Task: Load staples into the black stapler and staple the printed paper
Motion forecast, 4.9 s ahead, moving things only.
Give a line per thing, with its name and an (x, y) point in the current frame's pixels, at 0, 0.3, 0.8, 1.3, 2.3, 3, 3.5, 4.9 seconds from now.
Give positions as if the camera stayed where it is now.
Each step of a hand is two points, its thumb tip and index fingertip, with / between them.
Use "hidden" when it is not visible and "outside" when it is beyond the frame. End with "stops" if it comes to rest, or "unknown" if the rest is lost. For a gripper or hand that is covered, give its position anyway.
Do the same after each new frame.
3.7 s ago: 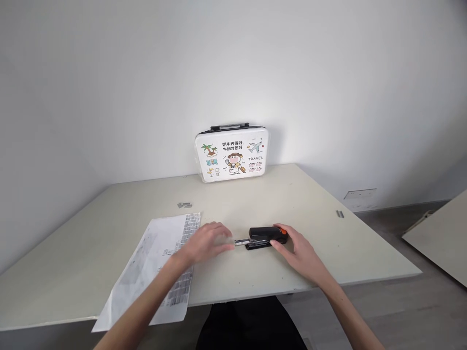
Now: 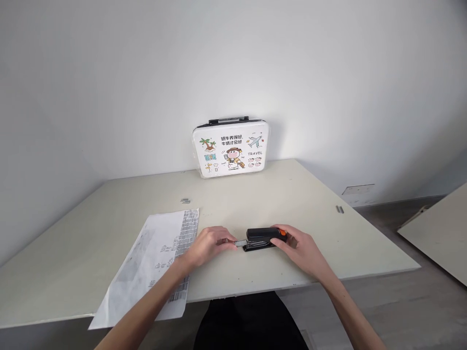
black stapler with orange button: (265, 237) (265, 238) (265, 235) (267, 236) (270, 243) (262, 247) (258, 248) (257, 246)
printed paper: (153, 263) (153, 263) (153, 263) (154, 264) (210, 238) (216, 236) (223, 235) (226, 232)
left hand: (239, 248)/(238, 245) (251, 247)/(246, 237) (231, 242)/(232, 233) (176, 313)/(177, 262) (244, 274)/(239, 238) (256, 265)/(254, 236) (263, 266)/(258, 230) (263, 258)/(256, 227)
right hand: (274, 238)/(272, 230) (274, 238)/(272, 233) (274, 237)/(272, 233) (275, 238)/(273, 234) (278, 243)/(273, 238) (242, 221)/(247, 236) (240, 223)/(246, 239) (241, 228)/(240, 230)

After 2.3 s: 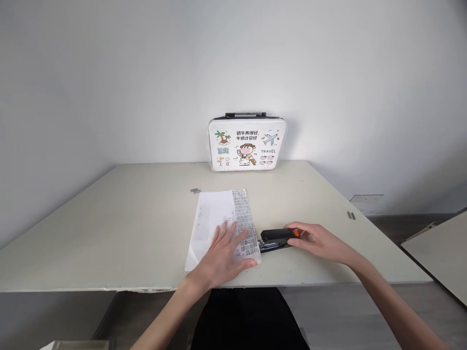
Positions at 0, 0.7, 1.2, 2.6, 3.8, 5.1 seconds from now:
black stapler with orange button: (280, 238) (274, 241) (269, 241) (267, 240) (271, 239) (295, 221)
printed paper: (223, 227) (228, 225) (236, 225) (237, 223) (236, 225) (315, 215)
left hand: (253, 265)/(249, 230) (265, 258)/(263, 231) (273, 259)/(268, 225) (273, 252)/(266, 222) (269, 255)/(263, 221) (305, 245)/(303, 222)
right hand: (289, 239)/(283, 234) (256, 214)/(258, 229) (253, 216)/(256, 232) (252, 221)/(250, 224) (260, 215)/(253, 224) (294, 223)/(295, 224)

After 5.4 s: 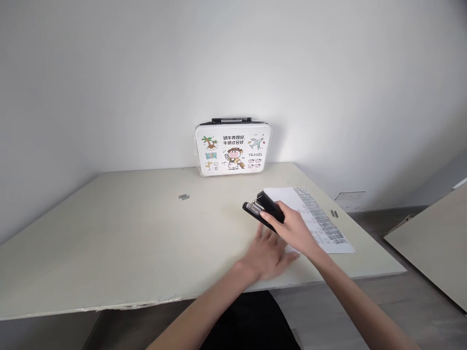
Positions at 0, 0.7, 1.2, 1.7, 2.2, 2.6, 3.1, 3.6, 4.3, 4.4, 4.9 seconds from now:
black stapler with orange button: (265, 210) (234, 229) (234, 229) (226, 244) (230, 250) (239, 238) (239, 232) (237, 229) (238, 206) stops
strip of staples: hidden hidden (208, 230) (204, 238) (199, 246) (196, 246) (193, 247) (173, 253) (180, 248) stops
right hand: (264, 213)/(269, 216) (247, 220)/(240, 224) (247, 221)/(240, 225) (240, 248)/(226, 243) (249, 255)/(229, 256) (248, 246)/(244, 236) (243, 235)/(244, 227) (243, 233)/(243, 226) (244, 209)/(243, 204) stops

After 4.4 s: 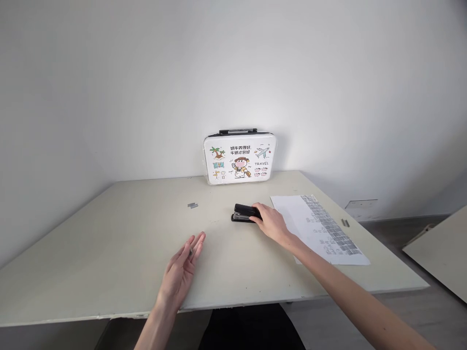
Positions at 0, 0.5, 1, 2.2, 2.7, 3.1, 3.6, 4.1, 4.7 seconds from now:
black stapler with orange button: (248, 213) (248, 213) (204, 211) (180, 212) stops
strip of staples: (192, 254) (192, 255) (192, 248) hidden (286, 230) (349, 231) (354, 234) (361, 232) (368, 235)
left hand: (189, 248)/(191, 236) (191, 246)/(195, 235) (192, 241)/(197, 239) (204, 245)/(211, 238) (216, 250)/(223, 248) (218, 252)/(224, 253) (219, 252)/(223, 253) (218, 255)/(223, 254) (218, 257)/(223, 255)
right hand: (253, 216)/(252, 211) (253, 215)/(252, 210) (208, 214)/(208, 207) (205, 253)/(204, 257) (286, 236)/(285, 236) (347, 233)/(354, 237) (354, 235)/(358, 236) (356, 232)/(360, 230) (302, 255)/(298, 258)

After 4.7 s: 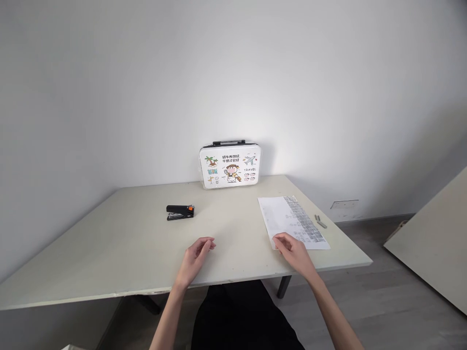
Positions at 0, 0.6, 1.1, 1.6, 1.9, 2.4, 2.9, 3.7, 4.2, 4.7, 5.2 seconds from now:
printed paper: (290, 222) (290, 222) (290, 223) (246, 242) (224, 250) (177, 261) (170, 259) stops
left hand: (210, 243)/(214, 243) (211, 243)/(214, 243) (210, 244)/(214, 244) (212, 244)/(216, 242) (218, 256)/(220, 240) (172, 258)/(175, 251) (172, 238)/(172, 225) (161, 231)/(162, 226) stops
right hand: (273, 240)/(273, 244) (274, 240)/(274, 246) (290, 236)/(289, 228) (264, 266)/(259, 249) (274, 256)/(268, 241) (281, 240)/(279, 236) stops

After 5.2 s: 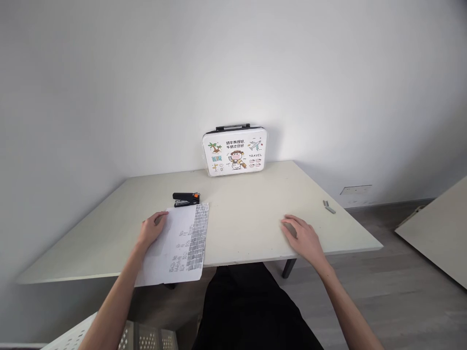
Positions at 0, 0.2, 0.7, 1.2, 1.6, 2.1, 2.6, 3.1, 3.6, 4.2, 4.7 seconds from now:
black stapler with orange button: (186, 199) (186, 199) (190, 195) (257, 214) (276, 226) (275, 224) (272, 226) stops
strip of staples: hidden hidden hidden (196, 191) (196, 191) (196, 191) (196, 191) (196, 191) (205, 193) (218, 196) hidden
left hand: (166, 215)/(169, 213) (172, 204)/(174, 198) (193, 192)/(193, 191) (255, 214)/(255, 208) (276, 227)/(276, 220) (275, 229)/(276, 216) (260, 233)/(256, 219) (245, 229)/(243, 216) (206, 198)/(203, 193) (218, 198)/(221, 198) (248, 223)/(245, 231)
right hand: (285, 228)/(282, 223) (285, 227)/(283, 223) (285, 225)/(282, 222) (290, 221)/(283, 220) (294, 217)/(283, 218) (290, 218)/(282, 219) stops

